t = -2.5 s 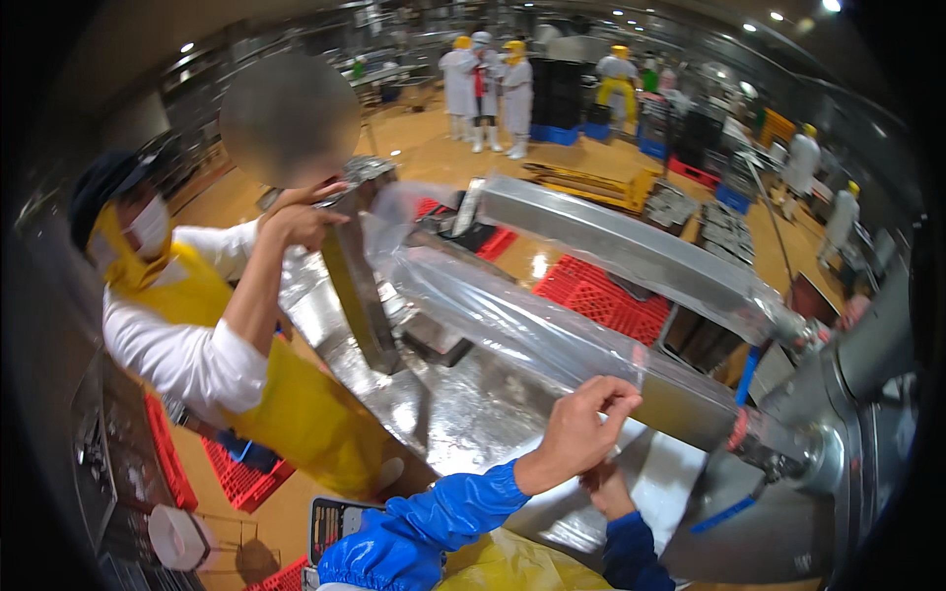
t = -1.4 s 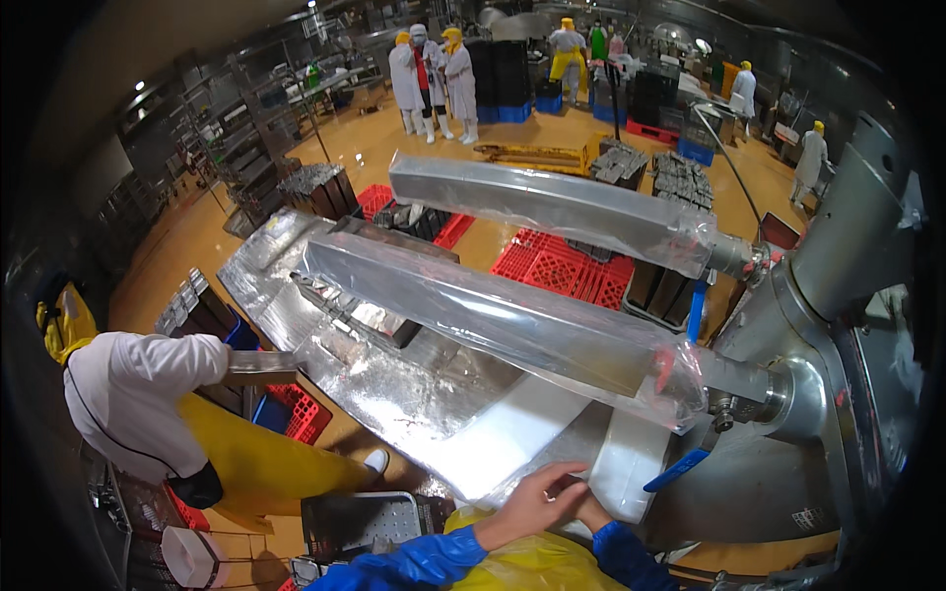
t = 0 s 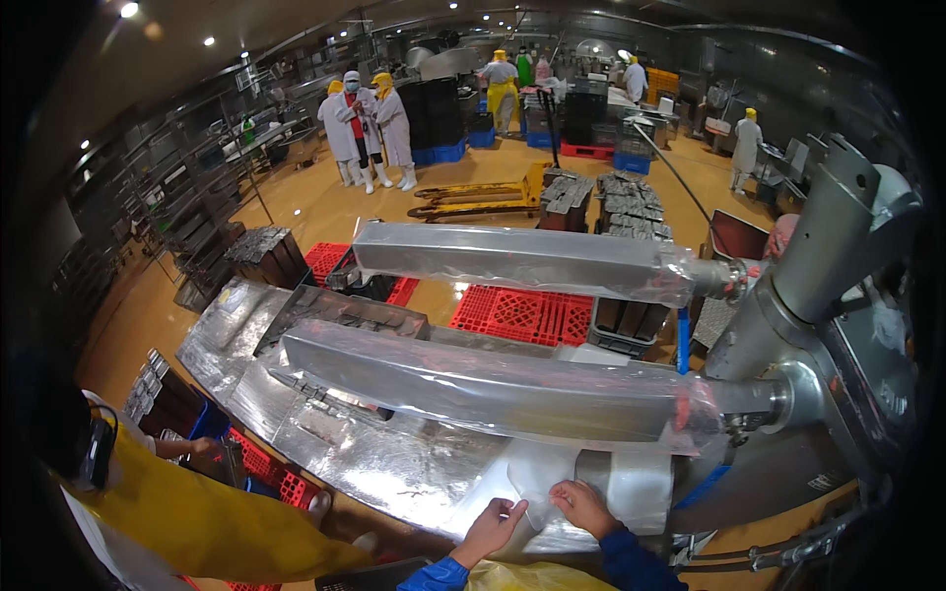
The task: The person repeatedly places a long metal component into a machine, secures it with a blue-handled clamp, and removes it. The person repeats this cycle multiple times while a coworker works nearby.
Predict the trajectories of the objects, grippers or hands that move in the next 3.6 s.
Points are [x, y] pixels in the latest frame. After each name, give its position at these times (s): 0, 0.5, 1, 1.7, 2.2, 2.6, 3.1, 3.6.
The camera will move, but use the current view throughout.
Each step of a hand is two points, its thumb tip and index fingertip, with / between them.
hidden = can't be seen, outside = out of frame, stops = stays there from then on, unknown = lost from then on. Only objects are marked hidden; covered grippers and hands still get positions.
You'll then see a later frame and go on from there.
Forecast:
clear plastic sleeve bag: [538, 477] [573, 474] [549, 476] [523, 509] [512, 503] [550, 476] [575, 451] [568, 467]
left hand: [522, 507]/[509, 510] [578, 511]/[569, 502] [566, 513]/[555, 513] [503, 560]/[490, 558] [498, 548]/[484, 548] [522, 479]/[522, 478] [599, 504]/[601, 495] [571, 510]/[570, 498]
right hand: [550, 503]/[554, 495] [577, 517]/[583, 500] [556, 520]/[558, 504] [540, 513]/[546, 510] [520, 512]/[524, 510] [580, 489]/[581, 487] [759, 450]/[735, 436] [739, 455]/[720, 451]

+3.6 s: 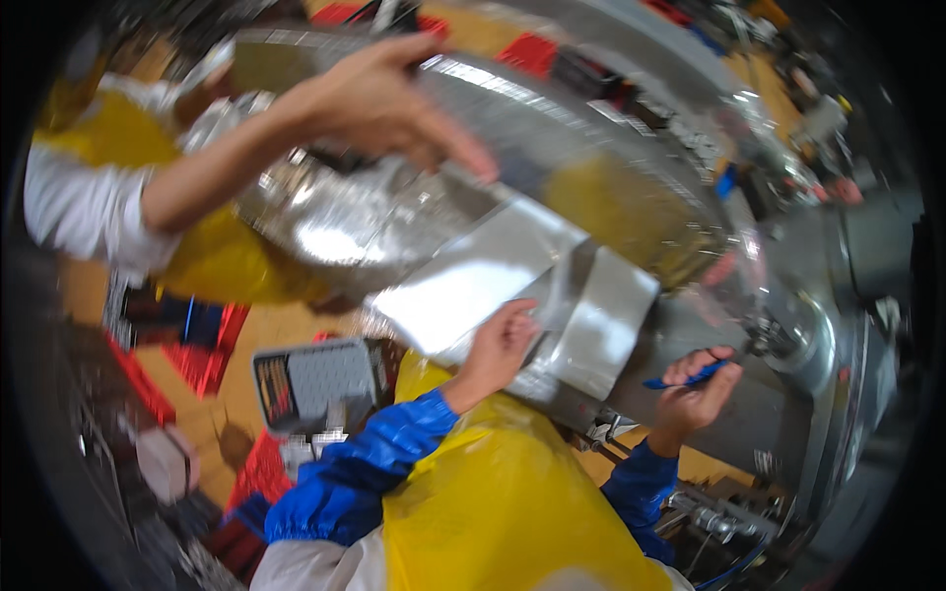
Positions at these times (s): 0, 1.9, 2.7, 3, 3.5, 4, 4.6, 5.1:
clear plastic sleeve bag: [544, 273] [499, 260] [583, 277] [562, 289] [431, 240] [271, 122] [311, 70] [449, 119]
blue valve handle: [689, 375] [673, 364] [691, 379] stops
left hand: [530, 329]/[534, 313] [472, 295]/[477, 285] [533, 323]/[534, 320] [510, 305]/[507, 301] [404, 215]/[401, 234] [247, 87]/[250, 93] [388, 80]/[384, 78] [400, 147]/[467, 35]
right hand: [736, 369]/[718, 349] [710, 336]/[715, 333] [532, 335]/[540, 323] [528, 334]/[533, 316] [448, 210]/[440, 219] [329, 60]/[325, 67] [447, 81]/[442, 86] [599, 208]/[594, 205]

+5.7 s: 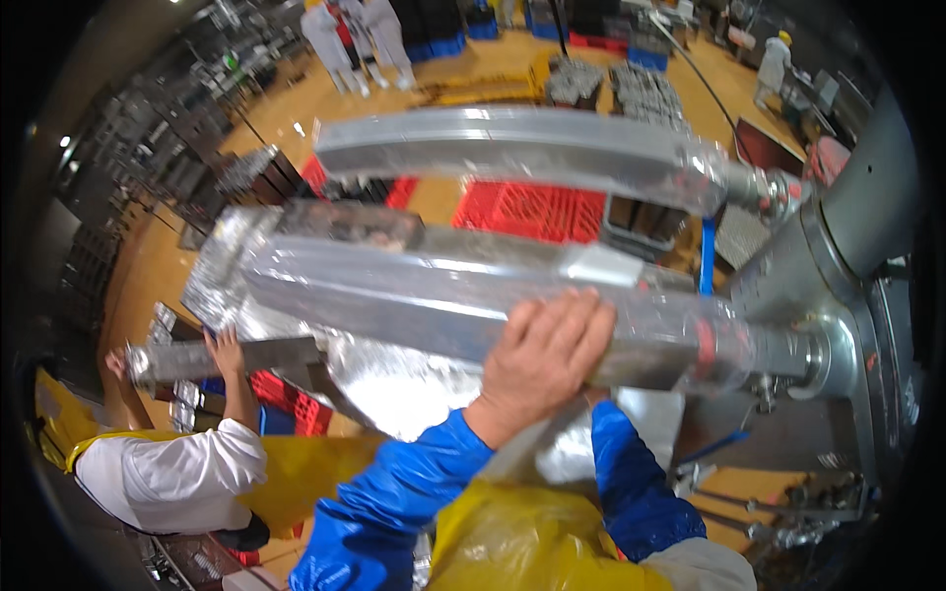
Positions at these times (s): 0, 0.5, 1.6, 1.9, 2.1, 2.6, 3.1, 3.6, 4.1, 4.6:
clear plastic sleeve bag: [488, 307] [477, 310] [499, 292] stops
clear plastic sleeve bag: hidden hidden [586, 377] [587, 399] [585, 402] [562, 411] [543, 411] [549, 418] [544, 414] [568, 426]
left hand: [582, 343]/[600, 305] [591, 357]/[598, 310] [545, 386]/[561, 384] [540, 384]/[560, 398] [556, 426]/[567, 443] [538, 445]/[524, 450] [531, 454]/[520, 446] [515, 442]/[511, 435] [501, 428]/[499, 431] [536, 443]/[529, 450]
right hand: [577, 359]/[581, 362] [627, 375]/[622, 378] [592, 421]/[604, 394] [599, 452]/[599, 433] [598, 426]/[610, 410] [580, 434]/[622, 409] [565, 457]/[569, 453] [583, 441]/[593, 431] [566, 453]/[573, 445] [613, 444]/[598, 449]

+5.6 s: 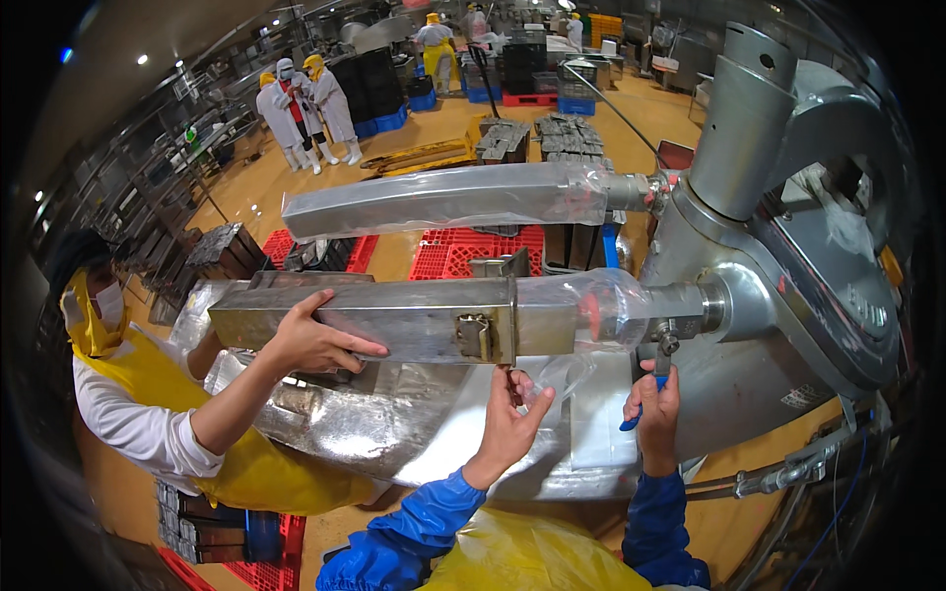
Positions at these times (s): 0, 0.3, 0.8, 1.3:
clear plastic sleeve bag: [554, 377] [566, 376] [572, 375] [576, 380]

